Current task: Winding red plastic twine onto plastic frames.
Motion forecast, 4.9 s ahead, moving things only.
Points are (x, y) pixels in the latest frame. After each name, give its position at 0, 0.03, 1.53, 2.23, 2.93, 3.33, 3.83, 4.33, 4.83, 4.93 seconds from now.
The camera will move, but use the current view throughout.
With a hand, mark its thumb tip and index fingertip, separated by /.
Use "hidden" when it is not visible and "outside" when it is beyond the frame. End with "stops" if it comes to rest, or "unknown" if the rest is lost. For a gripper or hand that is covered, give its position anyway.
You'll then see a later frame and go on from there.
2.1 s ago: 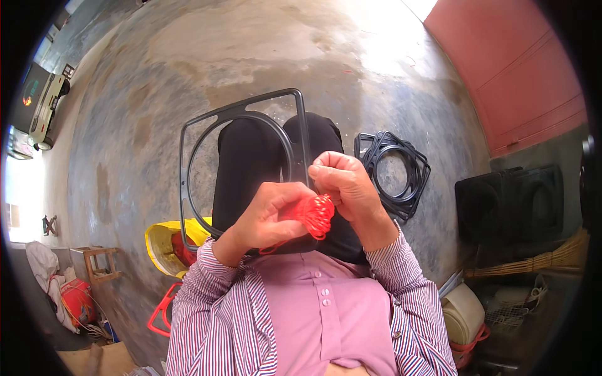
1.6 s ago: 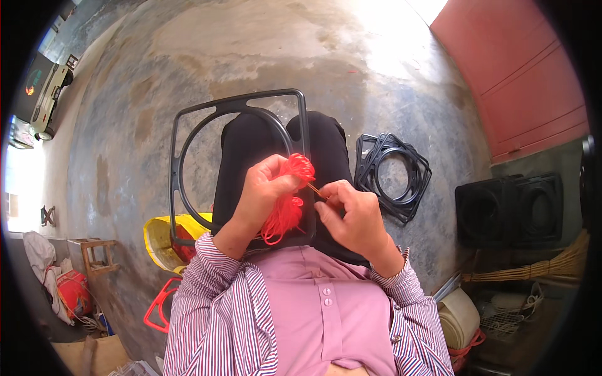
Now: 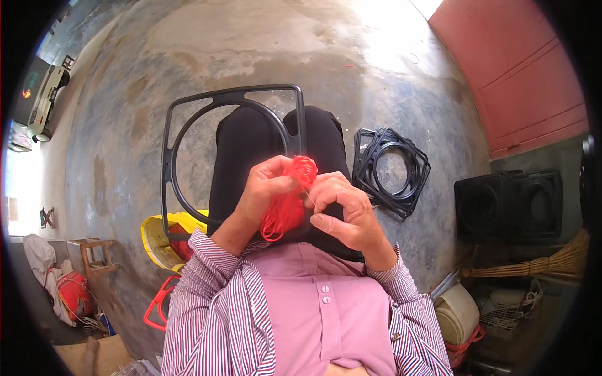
red plastic twine bundle: (287, 197) (287, 197) (305, 197) (301, 197) (386, 154) (336, 193) (365, 168) (271, 204) (277, 205) (276, 205)
left hand: (294, 178)/(299, 169) (293, 177)/(298, 167) (319, 204)/(308, 191) (302, 179)/(312, 170) (308, 197)/(322, 193) (309, 193)/(310, 202) (312, 204)/(310, 210) (280, 237)/(277, 235) (186, 226)/(182, 218) (203, 224)/(200, 209)
right hand: (314, 215)/(320, 207) (312, 218)/(319, 209) (320, 202)/(326, 197) (307, 197)/(316, 159) (396, 133)/(395, 132) (325, 201)/(325, 187) (348, 162)/(348, 160) (278, 208)/(281, 200) (281, 214)/(281, 204) (281, 215)/(281, 204)

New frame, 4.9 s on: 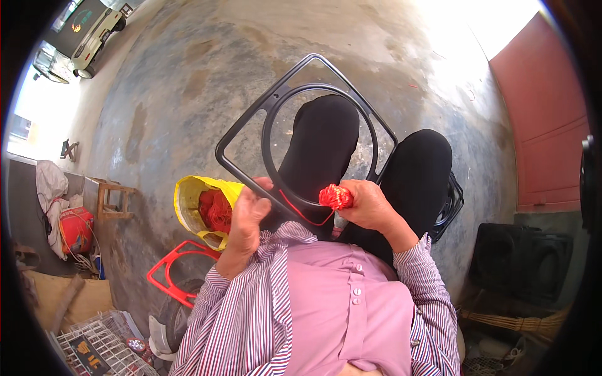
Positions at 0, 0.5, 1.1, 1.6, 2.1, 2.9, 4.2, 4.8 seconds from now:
red plastic twine bundle: (337, 197) (386, 164) (328, 173) (330, 162) (325, 169) (338, 152) (341, 159) (477, 200)
black plastic frame: (312, 149) (323, 131) (335, 138) (341, 140) (335, 142) (343, 147) (368, 166) (355, 151)
left hand: (264, 196)/(261, 181) (288, 148)/(290, 145) (297, 148)/(296, 138) (296, 158)/(300, 148) (305, 160)/(305, 150) (312, 165)/(315, 160) (325, 184)/(332, 169) (311, 168)/(311, 164)
right hand: (339, 208)/(341, 198) (370, 163)/(370, 154) (307, 182)/(307, 166) (310, 163)/(313, 156) (306, 171)/(305, 159) (315, 149)/(314, 138) (364, 117)/(343, 113) (507, 184)/(486, 184)

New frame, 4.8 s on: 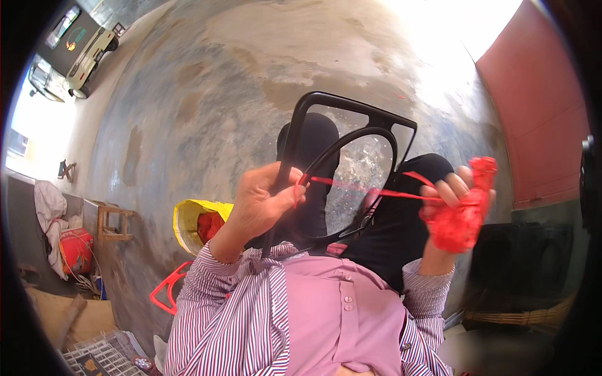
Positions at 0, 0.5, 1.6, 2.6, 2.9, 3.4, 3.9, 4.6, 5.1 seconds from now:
red plastic twine bundle: (464, 209) (418, 185) (345, 144) (346, 195) (344, 222) (420, 252) (349, 194) (338, 213) (415, 229)
black plastic frame: (342, 173) (336, 174) (362, 191) (352, 182) (352, 178) (345, 176) (351, 180) (347, 177) (347, 177)
left hand: (302, 192)/(302, 188) (299, 188)/(300, 183) (317, 216)/(328, 199) (308, 198)/(316, 193) (307, 195)/(314, 191) (300, 195)/(303, 188) (312, 199)/(318, 193) (313, 194)/(316, 175) (305, 192)/(310, 179)
right hand: (493, 190)/(472, 193) (442, 183)/(428, 163) (374, 148)/(359, 143) (324, 193)/(343, 178) (326, 220)/(333, 209) (421, 263)/(429, 236) (330, 191)/(344, 181) (325, 213)/(333, 196) (414, 231)/(417, 204)

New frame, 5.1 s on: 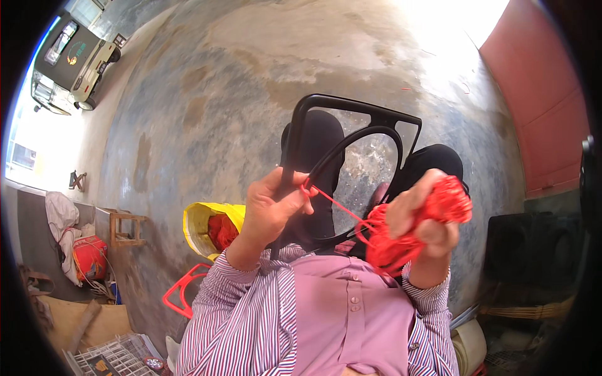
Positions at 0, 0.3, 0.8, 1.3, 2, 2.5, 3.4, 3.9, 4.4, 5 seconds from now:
red plastic twine bundle: (416, 226) (436, 216) (335, 213) (337, 195) (357, 203) (344, 200) (353, 212) (351, 197) (357, 198) (355, 209)
black plastic frame: (346, 173) (346, 171) (348, 176) (342, 176) (346, 178) (347, 178) (354, 180) (355, 181) (352, 180) (360, 181)
left hand: (304, 191)/(309, 177) (304, 192)/(305, 178) (308, 195)/(307, 184) (305, 194)/(306, 182) (302, 192)/(305, 181) (302, 192)/(305, 180) (309, 197)/(314, 183) (314, 199)/(319, 186) (313, 196)/(314, 181) (334, 199)/(324, 185)
right hand: (415, 227)/(418, 199) (467, 191)/(456, 181) (317, 208)/(316, 197) (316, 192)/(329, 190) (342, 198)/(349, 190) (331, 204)/(336, 197) (361, 191)/(358, 189) (325, 193)/(336, 195) (338, 195)/(345, 195) (329, 208)/(345, 207)

